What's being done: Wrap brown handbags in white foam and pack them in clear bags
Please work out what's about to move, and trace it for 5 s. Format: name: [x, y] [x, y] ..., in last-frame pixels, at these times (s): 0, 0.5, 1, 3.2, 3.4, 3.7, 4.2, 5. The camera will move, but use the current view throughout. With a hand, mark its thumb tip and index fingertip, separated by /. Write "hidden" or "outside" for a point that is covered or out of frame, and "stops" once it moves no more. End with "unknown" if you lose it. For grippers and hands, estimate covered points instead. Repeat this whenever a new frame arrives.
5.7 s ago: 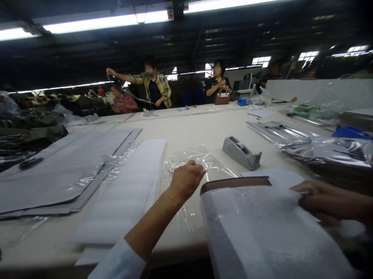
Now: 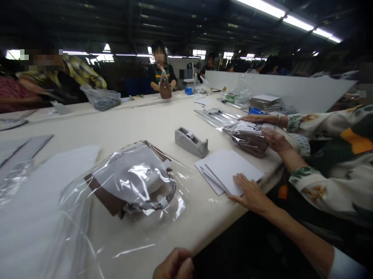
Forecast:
clear plastic bag with black logo: [125, 203] [125, 203] [125, 203] [128, 192] [135, 190] stops
white cardboard insert: [234, 169] [235, 171] [231, 201] hidden [126, 169] stops
right hand: [231, 197]/[233, 178] [239, 200]/[231, 184] [245, 237]/[227, 228] unknown

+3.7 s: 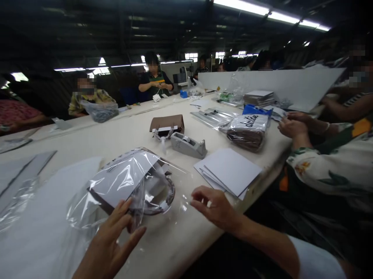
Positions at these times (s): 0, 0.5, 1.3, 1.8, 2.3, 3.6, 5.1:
white cardboard insert: [232, 170] [232, 170] [232, 170] [217, 162] [212, 161] [214, 256] hidden
right hand: [191, 202]/[190, 196] [239, 197]/[228, 179] [236, 183]/[228, 168] [207, 156]/[206, 155] [209, 152]/[206, 150] [245, 231]/[243, 237] [155, 190]/[155, 196]

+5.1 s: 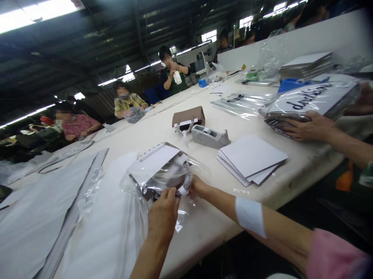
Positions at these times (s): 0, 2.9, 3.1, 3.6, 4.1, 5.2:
brown handbag wrapped in white foam: [161, 177] hidden [183, 207] [163, 231] [165, 224] hidden
clear plastic bag with black logo: [163, 181] [193, 191] [185, 197] [175, 208] [165, 219] hidden
left hand: [177, 202]/[178, 194] [193, 256]/[191, 252] [184, 255]/[189, 251] [168, 261]/[173, 255] [128, 217]/[121, 200] [156, 153]/[159, 152]

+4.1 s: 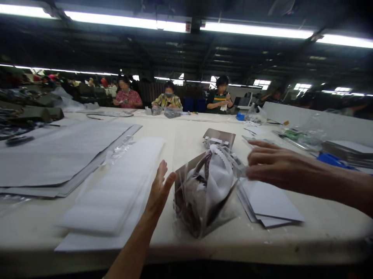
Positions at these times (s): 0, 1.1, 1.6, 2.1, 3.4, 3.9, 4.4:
brown handbag wrapped in white foam: [205, 191] hidden hidden [275, 147] stops
clear plastic bag with black logo: [207, 188] hidden hidden [288, 138] stops
brown handbag with wrapped handles: [219, 139] [219, 139] [222, 132] [210, 131] hidden hidden [219, 184]
white foam sheet: [117, 184] [117, 184] [117, 184] [117, 184] [125, 179] [147, 171] [185, 209]
left hand: [174, 174]/[166, 162] [196, 146]/[196, 147] [218, 149]/[220, 144] [210, 137]/[206, 136] [126, 213]/[121, 210] [168, 180]/[166, 177] [204, 239]/[197, 219]

